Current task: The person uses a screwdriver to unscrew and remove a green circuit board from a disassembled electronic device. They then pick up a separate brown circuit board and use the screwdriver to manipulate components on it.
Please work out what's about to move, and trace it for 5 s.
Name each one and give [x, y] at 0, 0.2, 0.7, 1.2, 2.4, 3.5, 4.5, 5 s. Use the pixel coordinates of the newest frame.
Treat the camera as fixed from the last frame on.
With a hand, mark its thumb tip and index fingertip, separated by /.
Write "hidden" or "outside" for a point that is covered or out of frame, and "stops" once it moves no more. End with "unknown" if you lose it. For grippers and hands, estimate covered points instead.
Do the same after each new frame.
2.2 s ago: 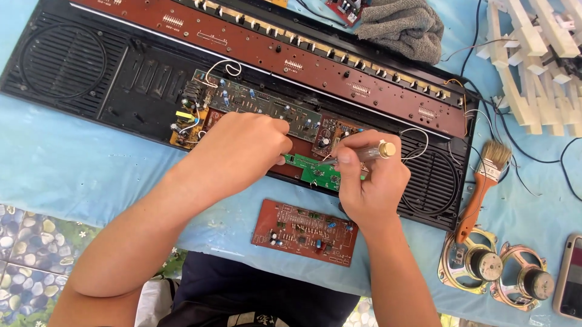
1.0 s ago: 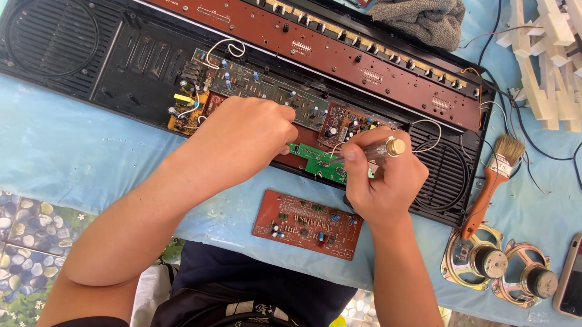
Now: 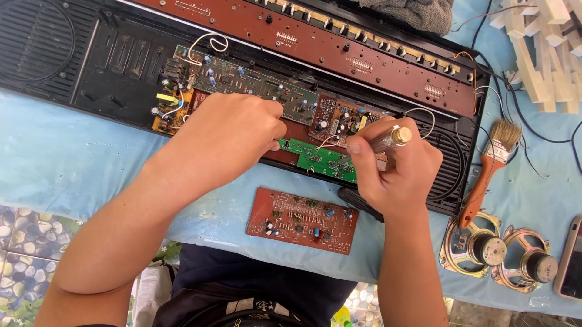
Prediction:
clear tester screwdriver with gold cap: [376, 144] [376, 145] [391, 141] [392, 149] [377, 150] [412, 149] [408, 143] [455, 160]
left hand: [271, 142]/[263, 143] [271, 141]/[264, 143] [271, 140]/[253, 148] [271, 138]/[254, 147] [271, 141]/[254, 147] [271, 139]/[249, 148] [271, 139]/[250, 146] [271, 143]/[255, 146]
right hand: [357, 129]/[364, 144] [353, 133]/[362, 146] [370, 128]/[379, 141] [367, 138]/[375, 147] [349, 145]/[365, 152] [392, 136]/[401, 150] [383, 135]/[398, 149] [442, 143]/[431, 149]

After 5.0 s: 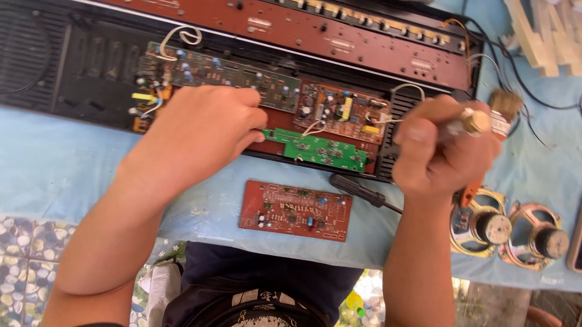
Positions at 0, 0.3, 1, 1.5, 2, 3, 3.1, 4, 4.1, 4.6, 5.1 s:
clear tester screwdriver with gold cap: [438, 134] [428, 151] [450, 142] [452, 143] [446, 171] [328, 247] [330, 249] [370, 208] [394, 176] [435, 163] [432, 167]
brown rectangular circuit board with blue capacitors: [296, 210] [296, 210] [296, 210] [296, 210] [296, 210] [294, 217] [294, 216] [283, 197] [304, 167] [352, 139] [346, 144]
left hand: [255, 134]/[238, 138] [242, 105]/[236, 108] [246, 133]/[237, 130] [250, 136]/[237, 127] [259, 90]/[239, 97] [282, 262]/[286, 194] [276, 260]/[282, 195] [239, 222]/[224, 192] [247, 202]/[227, 163] [293, 145]/[301, 114] [290, 166]/[292, 124]
right hand: [421, 117]/[415, 126] [417, 133]/[421, 135] [437, 127]/[430, 119] [438, 129]/[435, 124] [438, 181]/[437, 144] [307, 248]/[315, 230] [306, 252]/[317, 230] [340, 188]/[344, 199] [366, 153]/[374, 152] [427, 135]/[431, 128] [419, 140]/[422, 131]

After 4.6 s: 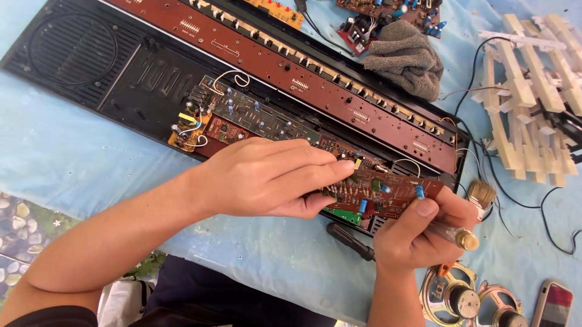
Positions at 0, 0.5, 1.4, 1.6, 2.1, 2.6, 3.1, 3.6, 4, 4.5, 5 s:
clear tester screwdriver with gold cap: [435, 228] [432, 231] [433, 235] [430, 235] [434, 234] [432, 233] [430, 228] [428, 231] [429, 232] [425, 227] [422, 224]
brown rectangular circuit board with blue capacitors: [367, 193] [362, 196] [360, 198] [358, 199] [359, 198] [359, 197] [358, 195] [356, 197] [356, 197] [336, 191] [324, 180]
left hand: [328, 189]/[346, 167] [323, 205]/[338, 173] [328, 200]/[338, 173] [325, 198]/[334, 174] [323, 201]/[339, 174] [317, 187]/[338, 173] [312, 189]/[337, 173] [324, 195]/[335, 174] [325, 198]/[335, 173] [327, 207]/[335, 172] [314, 196]/[316, 164]
right hand: [432, 204]/[433, 199] [425, 206]/[426, 199] [425, 210]/[427, 205] [424, 211]/[425, 207] [424, 210]/[426, 205] [425, 208]/[427, 205] [422, 205]/[427, 201] [419, 207]/[421, 202] [420, 208]/[423, 203] [412, 202]/[404, 196] [417, 203]/[396, 208]

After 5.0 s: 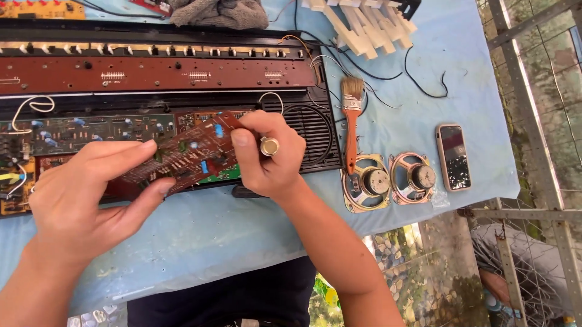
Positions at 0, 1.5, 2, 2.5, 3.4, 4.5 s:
clear tester screwdriver with gold cap: [266, 146] [250, 131] [247, 130] [312, 109] [475, 200] [470, 195]
brown rectangular circuit board with blue capacitors: [182, 157] [224, 147] [220, 146] [139, 122] [146, 147] [149, 150]
right hand: [240, 132]/[243, 145] [236, 133]/[235, 116] [235, 130]/[231, 113] [288, 102]/[286, 92] [469, 190]/[461, 198] [447, 181]/[496, 176]

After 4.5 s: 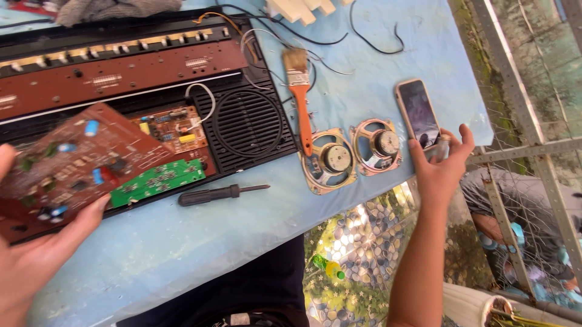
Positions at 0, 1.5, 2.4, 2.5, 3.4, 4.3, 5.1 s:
clear tester screwdriver with gold cap: [439, 151] [221, 138] [123, 85] [116, 87] [188, 155] [178, 149] [175, 140]
brown rectangular circuit board with blue capacitors: [75, 171] [75, 167] [78, 182] [79, 184] [43, 196] [26, 200] [20, 198]
left hand: [100, 219]/[62, 158] [99, 204]/[12, 148] [93, 213]/[11, 153] [92, 216]/[7, 154] [57, 229]/outside [62, 232]/outside [57, 227]/outside
right hand: [414, 141]/[462, 127] [218, 141]/[221, 123] [142, 174]/[141, 110] [141, 197]/[141, 112] [197, 155]/[200, 145] [194, 144]/[187, 151] [180, 137]/[185, 134]

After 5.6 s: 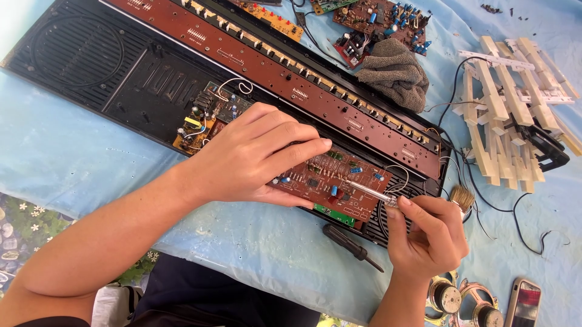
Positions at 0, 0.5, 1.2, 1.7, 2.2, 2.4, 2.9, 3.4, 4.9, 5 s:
clear tester screwdriver with gold cap: [390, 200] [389, 197] [389, 203] [383, 203] [380, 201] [381, 202] [379, 205] [376, 202] [434, 184] [414, 184]
brown rectangular circuit board with blue capacitors: [327, 179] [326, 177] [326, 180] [326, 181] [327, 180] [327, 181] [327, 181] [329, 182] [342, 185] [338, 188]
left hand: [319, 209]/[326, 145] [317, 204]/[324, 142] [319, 206]/[325, 144] [320, 208]/[324, 145] [320, 208]/[326, 145] [320, 207]/[325, 146] [321, 207]/[327, 146] [322, 210]/[327, 148] [326, 215]/[338, 145] [327, 219]/[339, 151]
right hand: [391, 203]/[403, 202] [389, 200]/[400, 197] [391, 202]/[399, 209] [385, 199]/[392, 211] [383, 202]/[392, 207] [382, 203]/[392, 207] [380, 205]/[390, 209] [377, 202]/[385, 207] [427, 202]/[414, 191] [418, 205]/[395, 188]

